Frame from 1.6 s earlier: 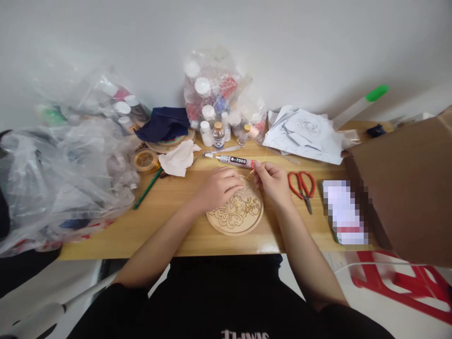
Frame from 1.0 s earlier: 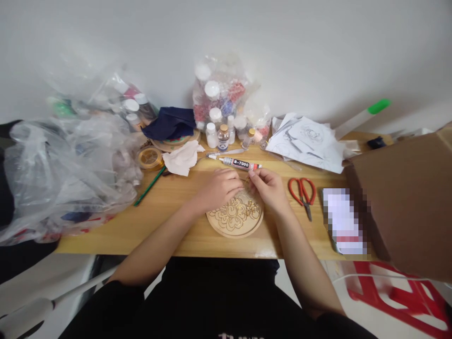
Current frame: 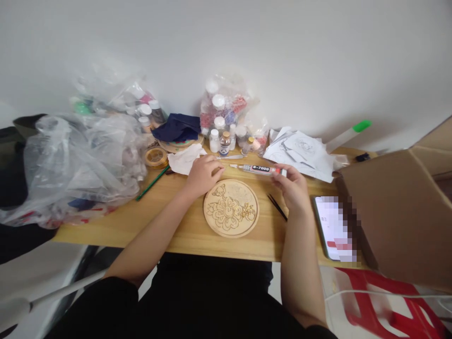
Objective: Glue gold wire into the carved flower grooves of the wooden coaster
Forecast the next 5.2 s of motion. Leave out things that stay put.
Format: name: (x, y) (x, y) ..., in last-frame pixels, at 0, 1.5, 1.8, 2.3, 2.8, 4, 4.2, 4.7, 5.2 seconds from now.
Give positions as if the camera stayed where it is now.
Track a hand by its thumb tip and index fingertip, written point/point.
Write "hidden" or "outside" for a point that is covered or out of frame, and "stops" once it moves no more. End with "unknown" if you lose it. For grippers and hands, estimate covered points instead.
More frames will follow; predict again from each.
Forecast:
B-7000 glue tube: (261, 169) (289, 175) (269, 180) (254, 180) (253, 181) stops
left hand: (222, 169)/(223, 171) (235, 164)/(230, 177) (257, 159)/(252, 171) (253, 153)/(249, 163) stops
right hand: (272, 173)/(274, 167) (306, 160)/(285, 172) (286, 160)/(272, 174) (266, 166)/(255, 178) (266, 169)/(253, 180) (262, 170)/(254, 184) stops

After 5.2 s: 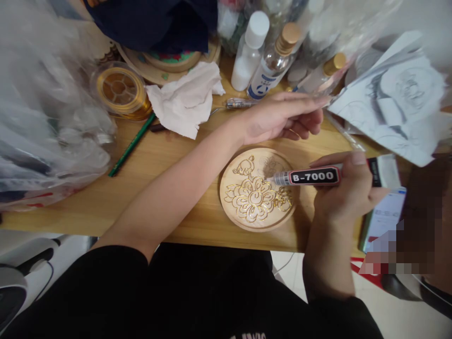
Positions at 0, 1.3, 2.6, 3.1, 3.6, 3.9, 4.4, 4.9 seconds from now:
B-7000 glue tube: (323, 175) (319, 174) (316, 172) (316, 172) (317, 172) (317, 173) (315, 172) (314, 170)
right hand: (353, 151)/(322, 175) (354, 150)/(312, 166) (350, 148)/(310, 167) (350, 147)/(309, 165) (351, 148)/(310, 166) (351, 148)/(311, 167) (350, 148)/(311, 170) (351, 147)/(309, 165)

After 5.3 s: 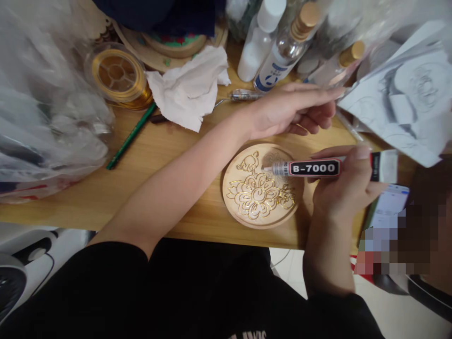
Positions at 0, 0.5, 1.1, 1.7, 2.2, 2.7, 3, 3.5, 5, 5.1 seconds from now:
B-7000 glue tube: (323, 168) (322, 167) (322, 167) (325, 168) (326, 168) (327, 169) (330, 168) stops
left hand: (349, 77)/(341, 118) (345, 88)/(337, 120) (347, 70)/(343, 117) (343, 86)/(336, 118) (345, 85)/(336, 120) stops
right hand: (365, 145)/(318, 163) (365, 144)/(317, 162) (364, 145)/(316, 161) (368, 144)/(317, 159) (366, 145)/(320, 164) (371, 144)/(321, 162) (369, 142)/(325, 166) (370, 142)/(328, 165) (378, 142)/(330, 161) (376, 142)/(329, 163)

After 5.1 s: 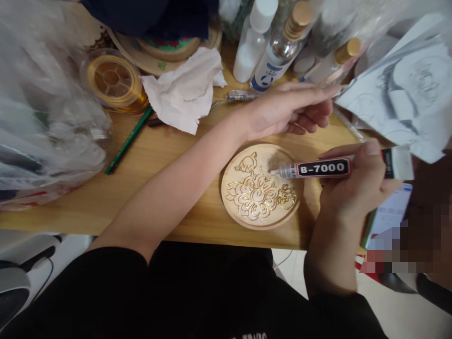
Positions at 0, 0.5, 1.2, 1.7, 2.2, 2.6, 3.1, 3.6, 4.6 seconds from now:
B-7000 glue tube: (331, 168) (335, 168) (329, 166) (336, 167) (349, 160) (367, 160) (341, 155) (337, 157) (337, 160)
small white glue cap: hidden hidden hidden hidden (337, 98) (353, 125) (298, 170) (300, 183) (299, 185)
left hand: (344, 81)/(333, 117) (342, 82)/(333, 117) (337, 83)/(327, 115) (335, 84)/(329, 115) (338, 93)/(330, 120) (363, 136)/(336, 140) (304, 179)/(309, 168) (310, 190)/(302, 195) (308, 191)/(297, 198)
right hand: (374, 140)/(328, 162) (375, 140)/(331, 162) (367, 139)/(331, 164) (377, 138)/(334, 159) (419, 126)/(358, 152) outside/(399, 156) (410, 119)/(368, 155) (397, 123)/(361, 156) (401, 119)/(353, 158)

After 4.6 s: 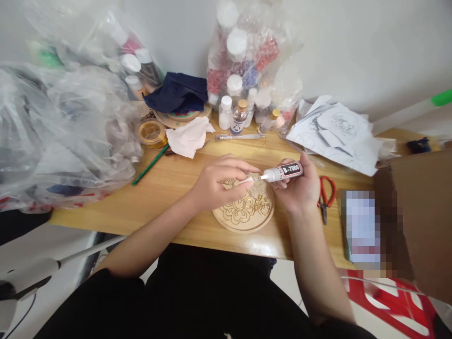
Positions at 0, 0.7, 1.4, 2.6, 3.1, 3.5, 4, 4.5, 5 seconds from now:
B-7000 glue tube: (287, 171) (286, 166) (264, 168) (247, 143) stops
small white glue cap: (249, 180) (242, 168) (228, 173) hidden hidden hidden (216, 150) stops
piece of gold wire: hidden hidden hidden hidden (273, 155) (255, 159) (266, 169) (315, 240) (296, 216)
left hand: (253, 182)/(250, 189) (245, 171)/(246, 170) (251, 176)/(252, 164) (242, 157)/(236, 160) (242, 150)/(243, 156) (242, 161)/(238, 169) (224, 188)/(224, 171) (219, 219)/(210, 195) (210, 207)/(212, 189)
right hand: (303, 144)/(285, 166) (310, 142)/(288, 162) (301, 148)/(273, 165) (325, 140)/(294, 159) (314, 145)/(283, 162) (251, 176)/(247, 166) (269, 173)/(263, 176) (312, 246)/(300, 243) (296, 218)/(288, 217)

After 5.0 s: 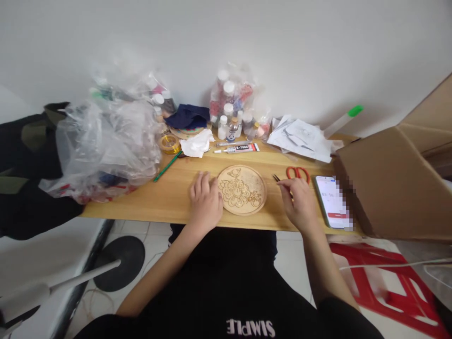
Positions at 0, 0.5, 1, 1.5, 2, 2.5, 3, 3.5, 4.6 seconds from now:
round carved wooden coaster: (240, 190) (225, 201) (226, 197) (226, 197) (228, 194) stops
piece of gold wire: (280, 185) (258, 196) (247, 198) (243, 196) (246, 194) stops
left hand: (217, 192)/(218, 180) (210, 179)/(221, 172) (225, 208)/(230, 199) (229, 212)/(230, 201) (238, 211)/(236, 197) (229, 204)/(232, 194) (232, 207)/(233, 196) (236, 212)/(234, 196) (236, 212)/(235, 196)
right hand: (280, 186)/(275, 187) (263, 199)/(256, 197) (255, 204)/(248, 197) (253, 204)/(247, 197) (256, 201)/(252, 197) (255, 200)/(251, 197) (254, 201)/(249, 196) (254, 200)/(249, 195) (260, 194)/(258, 188)

